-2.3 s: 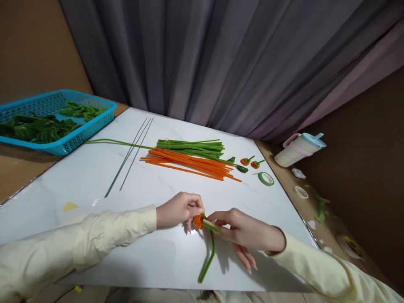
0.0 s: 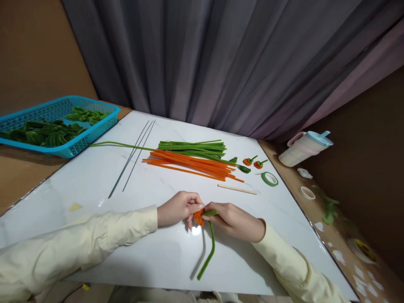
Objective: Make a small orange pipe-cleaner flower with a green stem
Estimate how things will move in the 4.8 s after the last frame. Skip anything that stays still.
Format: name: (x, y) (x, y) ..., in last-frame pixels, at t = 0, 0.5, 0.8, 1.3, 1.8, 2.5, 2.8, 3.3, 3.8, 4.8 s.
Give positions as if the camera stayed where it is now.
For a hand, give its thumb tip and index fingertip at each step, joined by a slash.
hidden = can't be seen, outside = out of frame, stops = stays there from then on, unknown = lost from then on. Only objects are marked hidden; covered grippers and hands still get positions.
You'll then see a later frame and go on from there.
left hand: (210, 206)/(201, 213) (207, 206)/(206, 210) (205, 214)/(208, 212) (209, 213)/(208, 210) (207, 212)/(208, 210) (207, 220)/(209, 215) (210, 218)/(208, 214) (208, 220)/(207, 214) (206, 220)/(206, 218) (212, 216)/(210, 211)
right hand: (207, 216)/(204, 218) (205, 207)/(208, 217) (205, 207)/(210, 215) (214, 209)/(214, 199) (221, 224)/(210, 218) (215, 215)/(212, 223) (214, 216)/(213, 225) (212, 218)/(212, 227) (214, 217)/(213, 226) (216, 211)/(211, 216)

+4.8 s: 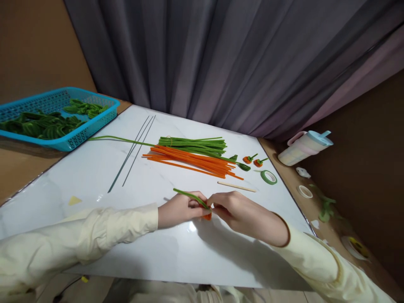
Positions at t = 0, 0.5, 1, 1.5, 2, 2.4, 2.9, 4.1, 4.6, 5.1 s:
orange pipe-cleaner flower with green stem: (207, 211) (210, 207) (210, 205) (209, 207) (209, 204) (210, 204) (208, 202) (210, 200) (209, 199) (209, 187)
left hand: (212, 212)/(211, 207) (210, 208)/(216, 203) (209, 205)/(216, 206) (207, 208)/(207, 216) (207, 203)/(212, 205) (205, 205)/(201, 217) (207, 202)/(207, 207) (207, 200)/(208, 212) (205, 196)/(212, 201) (203, 191)/(202, 200)
right hand: (216, 207)/(211, 212) (211, 220)/(212, 200) (210, 218)/(207, 199) (208, 212)/(209, 206) (211, 216)/(212, 198) (209, 214)/(211, 201) (209, 208)/(206, 199) (208, 207)/(213, 200) (206, 208)/(208, 193) (214, 192)/(212, 200)

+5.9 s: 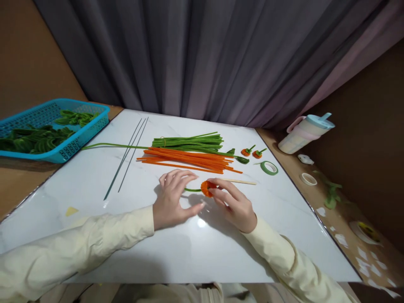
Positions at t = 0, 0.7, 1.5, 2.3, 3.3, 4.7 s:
orange pipe-cleaner flower with green stem: (206, 189) (206, 194) (207, 192) (201, 194) (201, 203) (204, 200)
thin wooden stick: (236, 182) (236, 182) (236, 182) (236, 182) (249, 182) (230, 195)
left hand: (201, 200)/(198, 181) (199, 200)/(204, 189) (196, 199)/(202, 190) (204, 191)/(203, 191) (204, 196)/(205, 198) (205, 199)/(204, 195)
right hand: (217, 197)/(207, 193) (212, 202)/(208, 185) (214, 199)/(213, 179) (202, 217)/(194, 210) (238, 174)/(230, 176) (223, 196)/(218, 200)

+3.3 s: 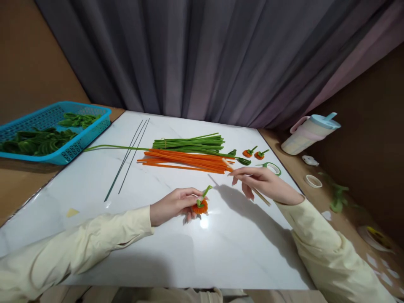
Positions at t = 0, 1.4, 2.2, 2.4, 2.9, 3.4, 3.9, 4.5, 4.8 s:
orange pipe-cleaner flower with green stem: (201, 206) (204, 203) (202, 203) (202, 204) (202, 199) (198, 190) (199, 195) (195, 191) (198, 191)
thin wooden stick: (250, 185) (231, 198) (226, 202) (225, 202) (227, 199) (213, 204) (218, 213) (225, 186) (229, 184)
left hand: (204, 199)/(205, 200) (204, 202)/(204, 198) (205, 207)/(204, 199) (204, 209)/(203, 200) (204, 206)/(203, 191) (195, 186)/(204, 182) (197, 188)/(204, 188) (193, 185)/(201, 184) (195, 185)/(203, 184)
right hand: (239, 177)/(230, 178) (223, 199)/(218, 203) (228, 205)/(218, 206) (227, 207)/(217, 208) (217, 203)/(221, 207) (206, 207)/(206, 208) (211, 206)/(212, 206) (238, 190)/(227, 184) (243, 175)/(237, 172)

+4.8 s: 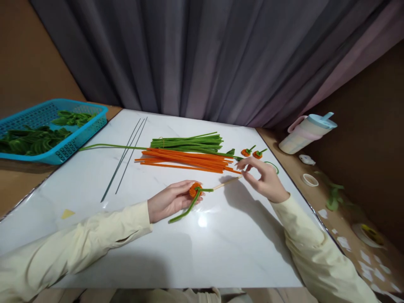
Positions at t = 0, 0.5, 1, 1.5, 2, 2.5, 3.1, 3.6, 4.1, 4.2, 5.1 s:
orange pipe-cleaner flower with green stem: (196, 190) (202, 199) (202, 199) (201, 196) (201, 199) (201, 198) (201, 201) (199, 202) (198, 203) (198, 203) (199, 210)
left hand: (194, 184)/(201, 183) (200, 197)/(206, 190) (203, 203)/(203, 193) (199, 196)/(202, 188) (199, 195)/(206, 188) (199, 195)/(206, 187) (202, 197)/(210, 190) (201, 196)/(204, 196) (202, 196)/(203, 199) (202, 197)/(203, 198) (207, 207)/(201, 203)
right hand: (242, 174)/(236, 171) (207, 198)/(210, 206) (207, 203)/(209, 205) (211, 206)/(213, 213) (207, 203)/(212, 216) (205, 204)/(210, 217) (206, 204)/(207, 215) (201, 212)/(210, 228) (215, 209)/(207, 208) (209, 210)/(206, 210) (207, 206)/(203, 216)

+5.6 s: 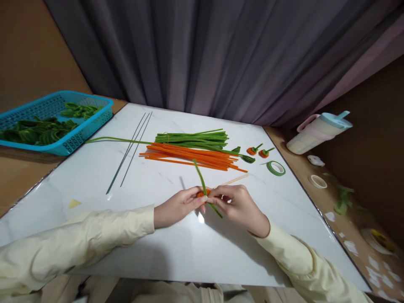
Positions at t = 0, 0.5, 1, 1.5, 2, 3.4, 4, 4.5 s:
orange pipe-cleaner flower with green stem: (204, 196) (205, 208) (205, 201) (206, 200) (204, 201) (205, 203) (206, 199) (206, 203)
left hand: (209, 197)/(214, 198) (210, 200)/(212, 208) (206, 198)/(212, 195) (210, 206)/(212, 199) (210, 207)/(211, 199) (211, 204)/(206, 201) (210, 204)/(210, 195) (211, 207)/(211, 199)
right hand: (211, 196)/(210, 204) (215, 198)/(205, 195) (223, 194)/(213, 198) (204, 205)/(207, 203) (210, 200)/(209, 198) (217, 205)/(212, 206) (223, 196)/(218, 198) (222, 195)/(218, 199)

